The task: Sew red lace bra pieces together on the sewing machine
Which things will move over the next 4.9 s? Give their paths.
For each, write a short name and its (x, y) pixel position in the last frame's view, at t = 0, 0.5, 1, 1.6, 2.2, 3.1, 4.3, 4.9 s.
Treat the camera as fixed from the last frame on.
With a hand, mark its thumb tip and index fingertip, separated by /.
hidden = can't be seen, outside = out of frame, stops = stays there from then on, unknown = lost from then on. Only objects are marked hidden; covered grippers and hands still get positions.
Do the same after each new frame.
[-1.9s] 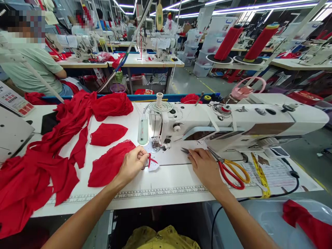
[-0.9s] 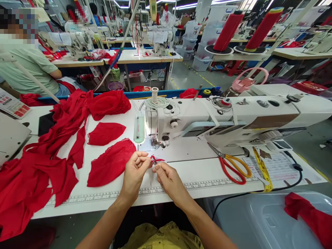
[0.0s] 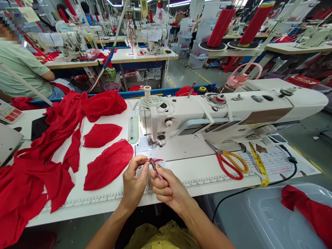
pink thread snips: (156, 171) (159, 170) (169, 170) (161, 176) (160, 171) hidden (182, 153) (182, 153)
red ribbon loop on white slip: (155, 162) (157, 163) (152, 176) (151, 178) (152, 179) (145, 152) (151, 149) (152, 148)
left hand: (148, 163)/(147, 160) (149, 165)/(149, 161) (149, 165)/(145, 161) (151, 167)/(144, 162) (151, 168)/(145, 166) (145, 154)/(146, 148) (143, 157)/(152, 150) (144, 157)/(152, 148)
right hand: (155, 164)/(153, 175) (158, 165)/(156, 176) (160, 167)/(159, 167) (156, 173)/(153, 172) (154, 171)/(158, 175) (169, 152)/(167, 146) (163, 153)/(149, 145) (167, 152)/(159, 155)

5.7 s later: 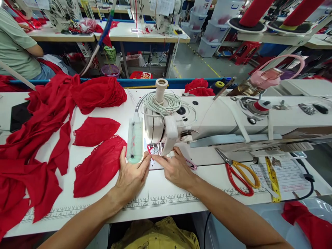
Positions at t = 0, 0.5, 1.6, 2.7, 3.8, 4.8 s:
red ribbon loop on white slip: (152, 152) (152, 153) (151, 154) (150, 154) (145, 159) (144, 163)
large red lace cup piece: (99, 167) (99, 167) (99, 167) (99, 167) (104, 166) (106, 198)
left hand: (146, 164)/(153, 155) (145, 164)/(153, 155) (141, 166)/(152, 159) (144, 166)/(151, 159) (99, 152)/(99, 147) (119, 174)/(117, 182)
right hand: (166, 160)/(151, 155) (165, 158)/(149, 148) (164, 159)/(151, 149) (166, 161)/(151, 157) (165, 165)/(151, 167) (121, 185)/(124, 190)

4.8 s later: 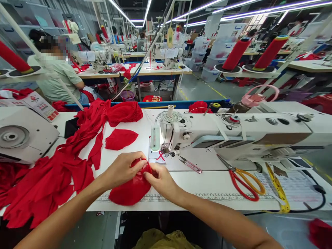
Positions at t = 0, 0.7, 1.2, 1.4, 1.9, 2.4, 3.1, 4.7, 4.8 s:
red ribbon loop on white slip: (161, 156) (162, 155) (164, 154) (165, 153) (166, 152) hidden hidden (167, 159) (167, 159)
large red lace cup piece: (131, 185) (137, 184) (143, 183) (142, 182) (143, 181) (144, 179) (143, 179) (142, 174) (143, 173)
left hand: (145, 161)/(142, 168) (151, 155)/(152, 159) (158, 154)/(158, 159) (157, 156)/(155, 158) (160, 155)/(155, 156) (160, 153)/(153, 156) (160, 154)/(154, 157) (155, 165)/(164, 157) (156, 164)/(164, 156)
right hand: (144, 173)/(145, 177) (163, 160)/(161, 154) (165, 164)/(163, 163) (165, 164)/(163, 163) (165, 162)/(163, 160) (165, 163)/(166, 166) (166, 162)/(168, 167) (169, 159)/(165, 156) (170, 159)/(167, 157)

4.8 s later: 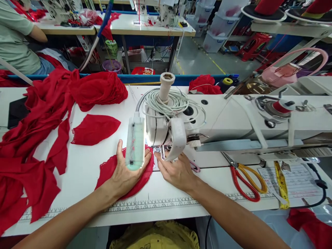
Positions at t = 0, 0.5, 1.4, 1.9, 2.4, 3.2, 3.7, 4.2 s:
right hand: (160, 158)/(156, 155) (161, 157)/(153, 151) (165, 158)/(168, 169) (164, 158)/(165, 167) (172, 152)/(167, 157) (170, 154)/(165, 158) (168, 154)/(168, 164) (165, 154)/(166, 163)

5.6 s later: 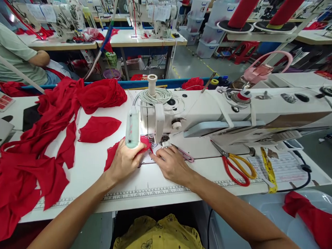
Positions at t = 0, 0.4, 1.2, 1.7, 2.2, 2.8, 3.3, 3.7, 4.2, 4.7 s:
left hand: (142, 148)/(145, 150) (143, 151)/(147, 151) (144, 152)/(148, 152) (145, 151)/(148, 150) (145, 153)/(150, 155) (146, 151)/(150, 152) (145, 153)/(152, 155) (144, 157)/(153, 155) (140, 159)/(152, 155) (142, 159)/(151, 154)

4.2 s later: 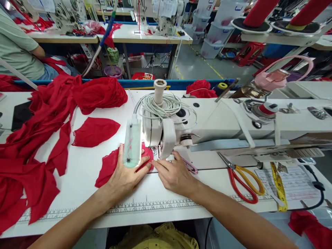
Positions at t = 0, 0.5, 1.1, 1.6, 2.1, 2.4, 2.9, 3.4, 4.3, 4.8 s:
left hand: (139, 168)/(152, 164) (141, 168)/(151, 164) (143, 165)/(148, 162) (144, 165)/(150, 161) (143, 164)/(150, 161) (142, 164)/(150, 162) (138, 166)/(151, 162) (140, 165)/(150, 161) (145, 164)/(152, 163) (144, 164)/(152, 163)
right hand: (159, 166)/(152, 162) (160, 165)/(153, 161) (160, 169)/(154, 167) stops

